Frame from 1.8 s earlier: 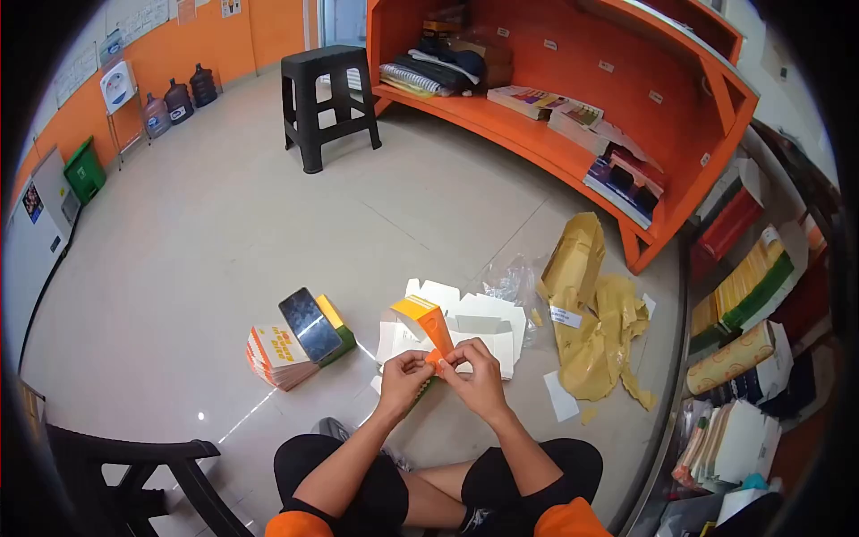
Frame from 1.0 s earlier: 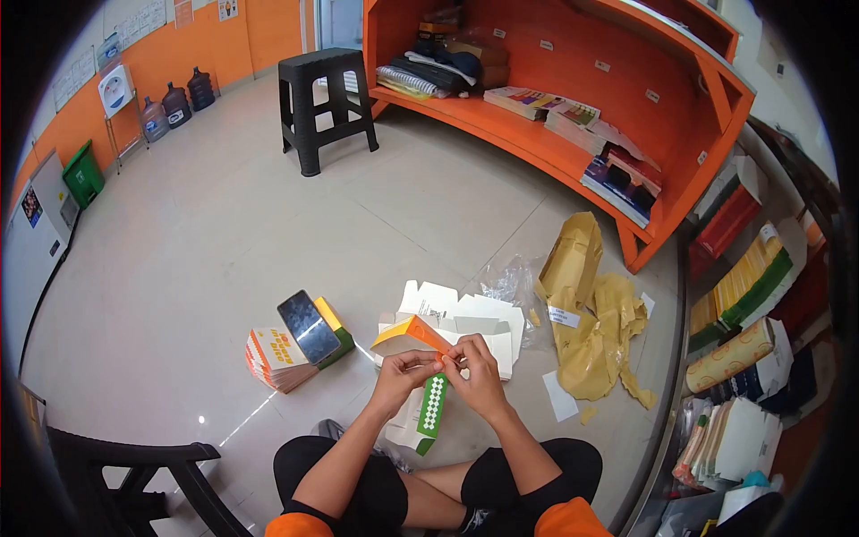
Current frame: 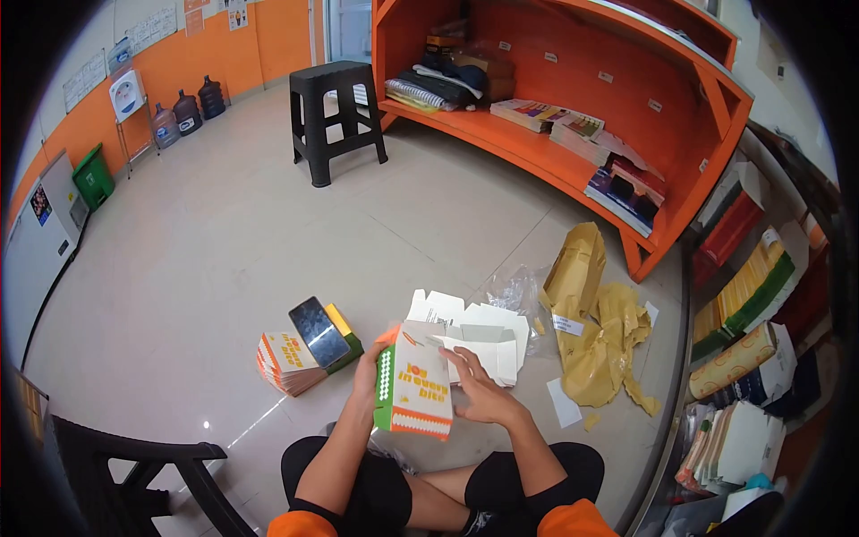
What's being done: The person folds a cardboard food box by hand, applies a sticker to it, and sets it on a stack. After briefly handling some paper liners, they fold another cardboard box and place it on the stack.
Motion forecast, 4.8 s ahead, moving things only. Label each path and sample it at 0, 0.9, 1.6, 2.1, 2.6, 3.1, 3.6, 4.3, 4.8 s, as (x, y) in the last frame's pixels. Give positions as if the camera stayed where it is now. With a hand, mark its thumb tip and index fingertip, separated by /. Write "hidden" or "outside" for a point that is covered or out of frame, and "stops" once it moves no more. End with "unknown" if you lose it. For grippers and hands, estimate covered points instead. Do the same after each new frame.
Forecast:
printed cardboard food box: (416, 380) (440, 388) (423, 369) (421, 377) (411, 385) (395, 352) (414, 372) (429, 339) (423, 334)
left hand: (386, 340)/(406, 340) (417, 345)/(396, 342) (436, 360)/(439, 355) (443, 367)/(443, 359) (440, 363)/(436, 354) (436, 369)/(434, 347) (422, 356)/(420, 356) (454, 387)/(456, 382) (447, 368)/(446, 367)
right hand: (457, 399)/(444, 352) (471, 352)/(477, 348) (454, 355)/(453, 354) (451, 358)/(452, 357) (451, 359)/(451, 356) (438, 368)/(434, 355) (454, 362)/(455, 348) (468, 361)/(475, 348) (466, 353)/(470, 358)

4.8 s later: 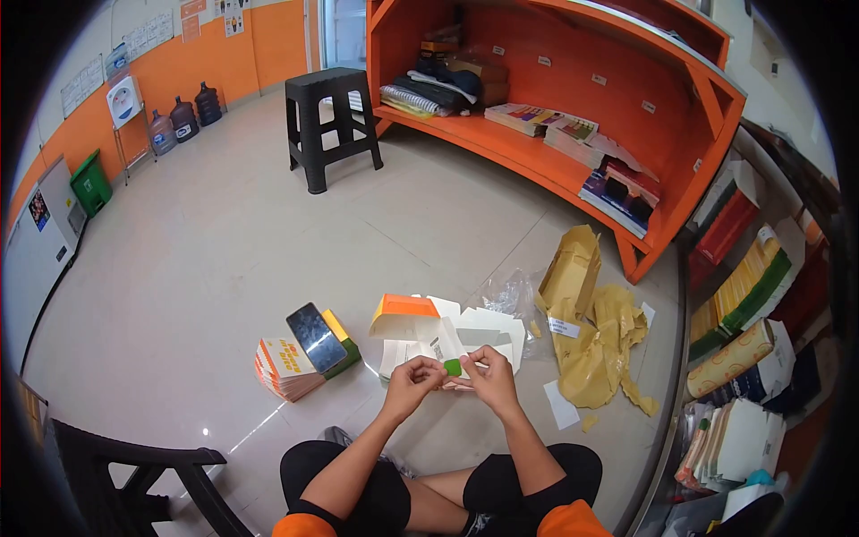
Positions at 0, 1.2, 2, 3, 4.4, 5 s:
printed cardboard food box: (419, 338) (398, 336) (390, 331) (430, 372) (437, 379) (402, 319)
left hand: (443, 372)/(442, 370) (438, 373)/(439, 365) (430, 367)/(427, 357) (401, 353)/(401, 367) (426, 359)/(420, 371) (382, 342)/(389, 334)
right hand: (462, 357)/(466, 361) (447, 365)/(453, 368) (439, 366)/(439, 366) (449, 372)/(459, 352) (451, 361)/(460, 368) (420, 390)/(450, 361)

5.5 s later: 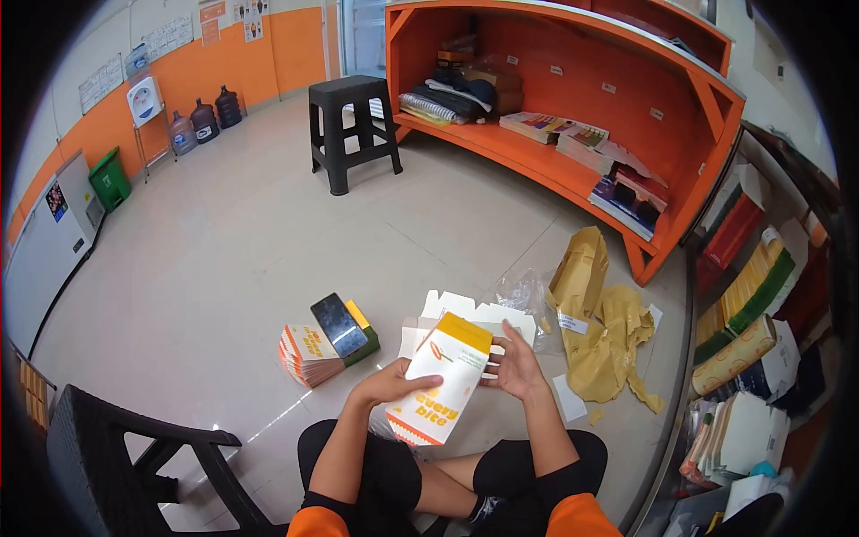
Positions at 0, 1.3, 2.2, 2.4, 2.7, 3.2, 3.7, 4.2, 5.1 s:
printed cardboard food box: (440, 377) (330, 302) (325, 330) (323, 335) (315, 341) (325, 339) stops
black smartphone: (338, 326) (338, 326) (386, 296) (346, 302) (338, 319) stops
printed cardboard food box: (491, 345) (491, 345) (491, 345) (491, 345) (491, 345) (469, 348) (459, 354) (456, 350) (482, 381)
left hand: (441, 381)/(440, 381) (299, 326)/(292, 312) (294, 347)/(281, 332) (302, 347)/(288, 336) (285, 351)/(267, 336) (311, 361)/(283, 354) (309, 357)/(276, 349) (296, 338)/(265, 328) (469, 330)/(473, 325)
right hand: (494, 333)/(481, 337) (357, 326)/(386, 294) (380, 323)/(407, 301) (344, 331)/(362, 298) (337, 346)/(357, 310) (510, 373)/(520, 350) (518, 368)/(528, 363) (520, 367)/(527, 364) (469, 339)/(484, 319)

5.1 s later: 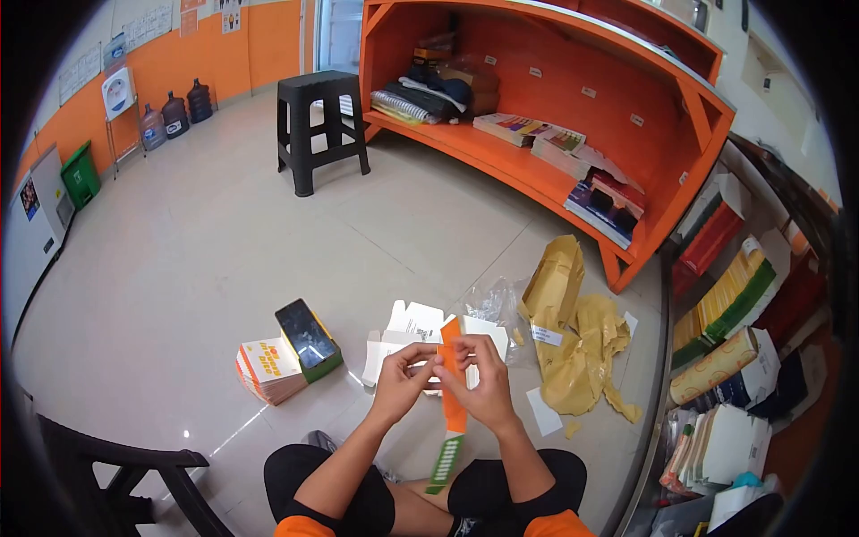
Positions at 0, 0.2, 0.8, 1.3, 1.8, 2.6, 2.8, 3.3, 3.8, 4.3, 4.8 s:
printed cardboard food box: (452, 400) (457, 395) (434, 369) (428, 370) (429, 357) (463, 340) (445, 327) (434, 296) (453, 288) (421, 285) (395, 299)
left hand: (439, 357)/(444, 349) (420, 340)/(430, 348) (446, 363)/(447, 353) (446, 367)/(445, 358) (451, 368)/(451, 349) (437, 383)/(432, 381) (445, 368)/(440, 363) (445, 366)/(446, 361) (450, 371)/(452, 357) (446, 369)/(448, 351) (443, 371)/(442, 348)
right hand: (439, 368)/(456, 346) (436, 382)/(443, 366) (461, 357)/(463, 351) (456, 360)/(459, 354) (457, 365)/(455, 356) (496, 351)/(499, 351) (466, 364)/(474, 355) (459, 361)/(469, 344) (462, 362)/(471, 347) (459, 355)/(461, 358) (452, 357)/(453, 360)

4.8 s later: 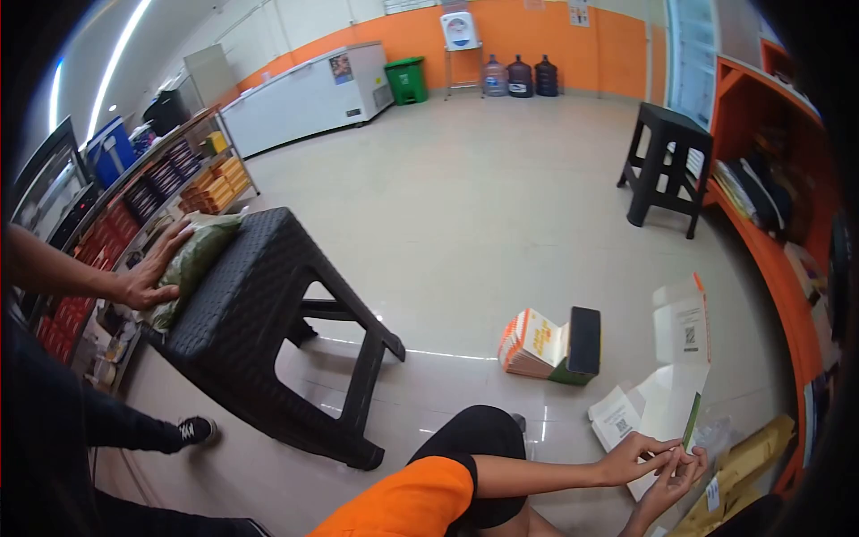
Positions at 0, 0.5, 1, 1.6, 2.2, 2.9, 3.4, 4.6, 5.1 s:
printed cardboard food box: (680, 373) (694, 373) (652, 411) (658, 437) (653, 441) (654, 428) (649, 429) (630, 410) (639, 415)
left hand: (669, 456)/(680, 439) (657, 448)/(658, 438) (654, 419)/(654, 408) (648, 439)/(649, 420) (650, 447)/(652, 434) (648, 444)/(649, 430) (647, 436)/(649, 422) (626, 432)/(626, 427) (634, 442)/(634, 437)
right hand: (679, 451)/(675, 454) (673, 451)/(691, 444) (650, 466)/(676, 452) (674, 452)/(676, 456) (666, 456)/(671, 464) (667, 453)/(669, 466) (666, 451)/(665, 456) unknown

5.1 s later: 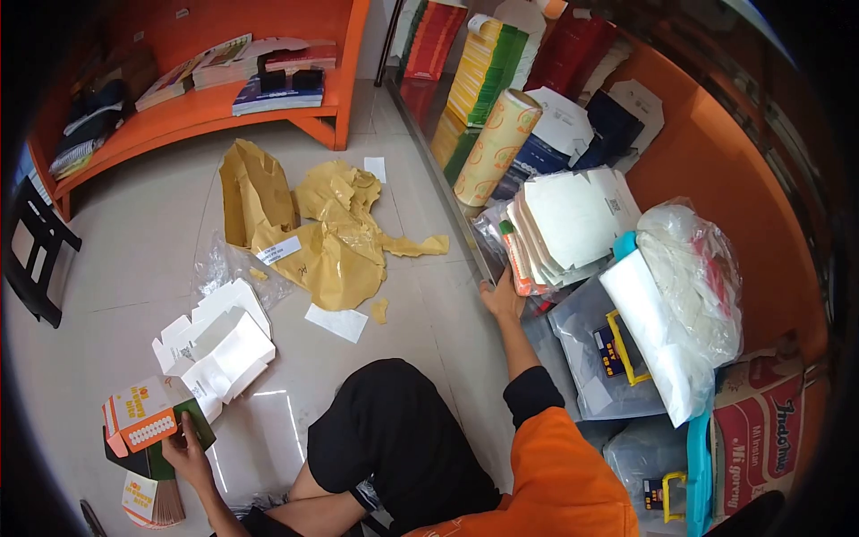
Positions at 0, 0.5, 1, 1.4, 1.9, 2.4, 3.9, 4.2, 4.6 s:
printed cardboard food box: (156, 418) (153, 420) (153, 418) (162, 391) (151, 431) (145, 460) (306, 434) (307, 415) (307, 415)
thick stack of flat white box blanks: (572, 226) (572, 226) (572, 226) (572, 226) (572, 226) (572, 226) (577, 219) (578, 216) (586, 215)
left hand: (183, 417)/(181, 414) (180, 418)/(179, 418) (186, 416)/(182, 416) (205, 419)/(200, 413) (183, 424)/(173, 411) (180, 438)/(173, 419) (336, 398)/(314, 388) (502, 231)/(514, 250) (533, 239)/(522, 240)
right hand: (484, 284)/(517, 259) (478, 282)/(515, 262) (490, 261)/(521, 252) (484, 278)/(514, 259) (280, 324)/(274, 301) (203, 460)/(173, 400) (578, 277)/(555, 274) (591, 264)/(563, 269) (596, 273)/(565, 266)

